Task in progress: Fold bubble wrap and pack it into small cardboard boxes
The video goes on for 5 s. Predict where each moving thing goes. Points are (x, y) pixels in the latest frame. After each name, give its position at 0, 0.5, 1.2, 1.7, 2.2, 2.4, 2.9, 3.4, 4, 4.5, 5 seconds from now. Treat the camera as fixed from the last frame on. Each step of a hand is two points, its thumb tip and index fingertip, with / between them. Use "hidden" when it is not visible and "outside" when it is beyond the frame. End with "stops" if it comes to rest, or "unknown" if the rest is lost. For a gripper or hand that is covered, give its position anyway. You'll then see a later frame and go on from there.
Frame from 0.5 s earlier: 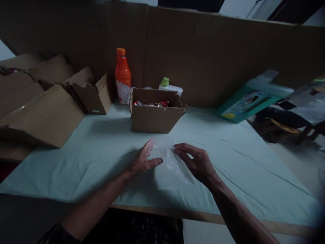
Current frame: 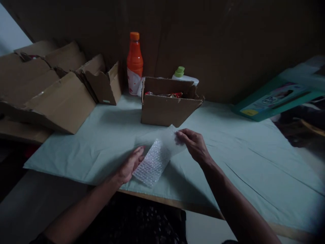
clear bubble wrap sheet: (156, 157) (157, 158) (158, 147) (158, 148) (158, 151) (158, 155) (156, 154) (155, 161) (189, 126) (194, 100) (203, 105)
left hand: (146, 152)/(146, 146) (152, 171)/(152, 168) (150, 172)/(157, 165) (148, 165)/(156, 164) (152, 161)/(156, 153) (149, 165)/(156, 159) (149, 161)/(145, 148) (150, 160)/(144, 146) (153, 124)/(155, 109) (151, 111)/(157, 109) (152, 108)/(158, 106)
right hand: (176, 132)/(174, 138) (173, 154)/(167, 142) (163, 162)/(161, 153) (164, 168)/(157, 165) (163, 167)/(160, 161) (165, 165)/(160, 161) (162, 161)/(158, 158) (163, 167)/(165, 148) (200, 123)/(197, 124) (199, 90)/(202, 94) (180, 107)/(180, 108)

